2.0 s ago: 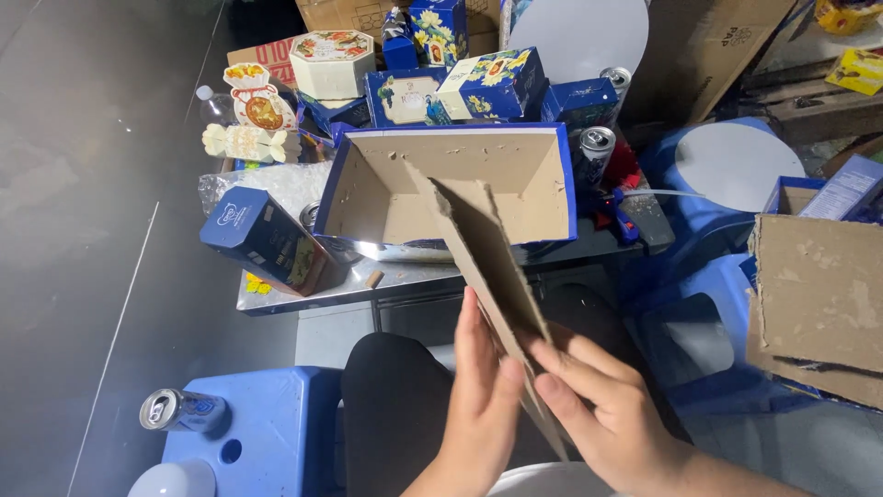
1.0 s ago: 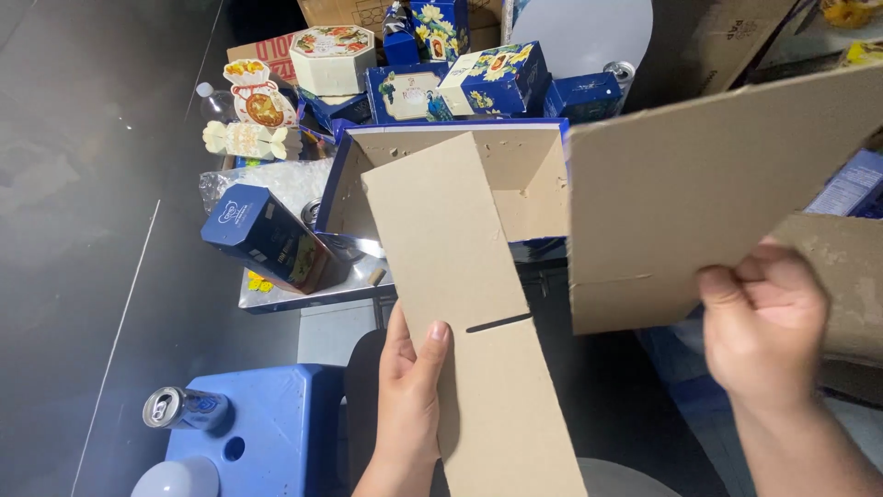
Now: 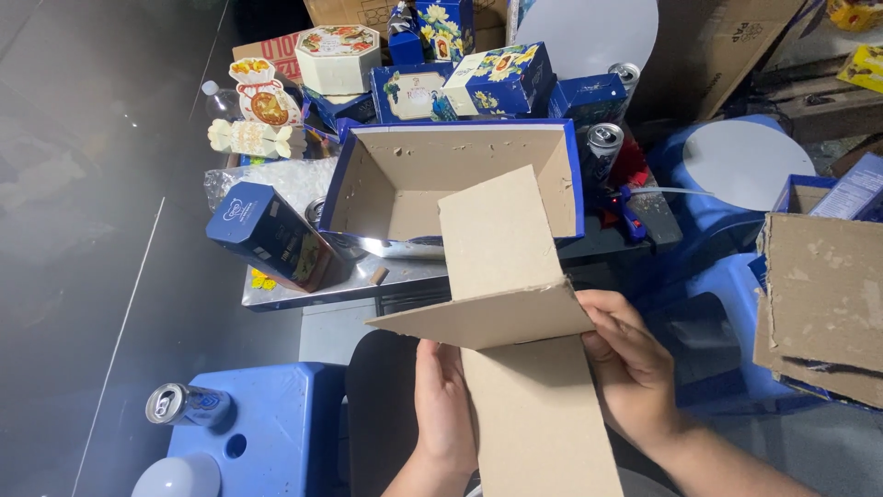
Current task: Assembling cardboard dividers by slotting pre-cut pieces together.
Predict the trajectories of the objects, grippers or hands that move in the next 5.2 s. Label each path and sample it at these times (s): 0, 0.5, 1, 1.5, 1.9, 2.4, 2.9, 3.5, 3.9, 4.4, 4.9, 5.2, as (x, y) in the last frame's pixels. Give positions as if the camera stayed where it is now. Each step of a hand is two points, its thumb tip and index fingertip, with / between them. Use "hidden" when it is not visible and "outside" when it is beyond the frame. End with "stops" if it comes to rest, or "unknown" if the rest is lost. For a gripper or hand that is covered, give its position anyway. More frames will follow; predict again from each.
slotted brown cardboard strip: (521, 353) (504, 332) (500, 342) (482, 336) (470, 334) (478, 325) (501, 324) (478, 336) (456, 331) (472, 342) (484, 356) (491, 357)
slotted brown cardboard strip: (497, 318) (485, 346) (478, 372) (469, 368) (477, 365) (500, 356) (522, 342) (503, 338) (470, 335) (480, 348) (487, 364) (491, 365)
left hand: (432, 335)/(463, 302) (458, 324)/(482, 305) (466, 345)/(485, 326) (458, 342)/(480, 318) (452, 398)/(473, 362) (438, 344)/(451, 298) (480, 336)/(485, 303) (473, 341)/(485, 352) (448, 330)/(464, 322) (450, 342)/(461, 345) (460, 348)/(463, 333) (461, 351)/(464, 358)
right hand: (592, 341)/(588, 316) (572, 371)/(544, 304) (523, 430)/(499, 344) (552, 432)/(524, 351) (536, 411)/(514, 343) (557, 385)/(538, 328) (578, 348)/(558, 318) (535, 360)/(516, 335) (555, 354)/(547, 319) (536, 358)/(525, 324) (524, 385)/(522, 385) (532, 365)/(553, 376)

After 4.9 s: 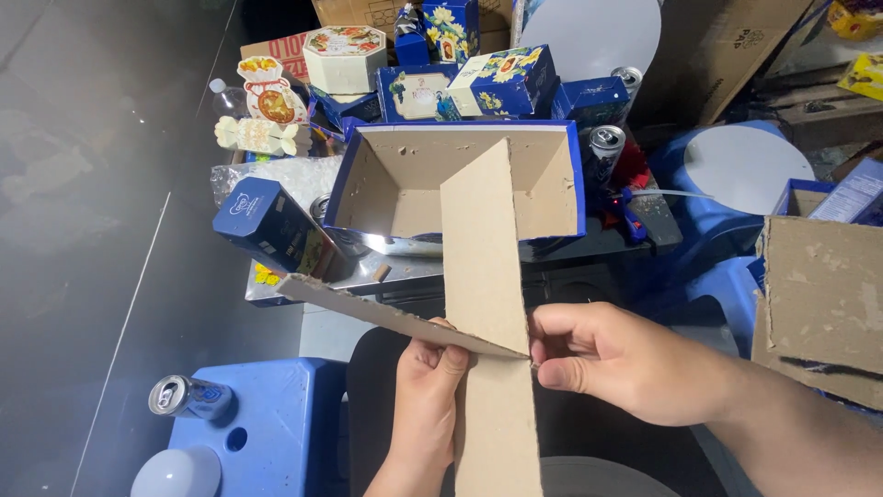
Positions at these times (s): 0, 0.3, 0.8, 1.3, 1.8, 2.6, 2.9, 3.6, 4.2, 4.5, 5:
slotted brown cardboard strip: (490, 347) (497, 348) (480, 331) (438, 333) (428, 329) (427, 342) (434, 339) (461, 352) (443, 345) (445, 345) (458, 351)
slotted brown cardboard strip: (493, 356) (497, 356) (499, 340) (453, 339) (417, 318) (441, 346) (447, 348) (461, 356) (449, 351) (450, 352) (461, 356)
left hand: (466, 339)/(469, 326) (467, 342)/(470, 349) (456, 342)/(469, 322) (418, 346)/(431, 319) (403, 330)/(418, 305) (416, 337)/(435, 320) (417, 339)/(433, 319) (422, 349)/(432, 362) (415, 344)/(428, 329) (413, 343)/(426, 328) (421, 349)/(429, 349)
right hand: (530, 373)/(527, 375) (538, 356)/(558, 367) (575, 309)/(585, 333) (680, 255)/(666, 260) (618, 301)/(626, 301) (563, 391)/(574, 386) (553, 374)/(582, 388) (606, 337)/(602, 362) (574, 357)/(585, 358) (568, 366)/(558, 364) (578, 366)/(584, 382)

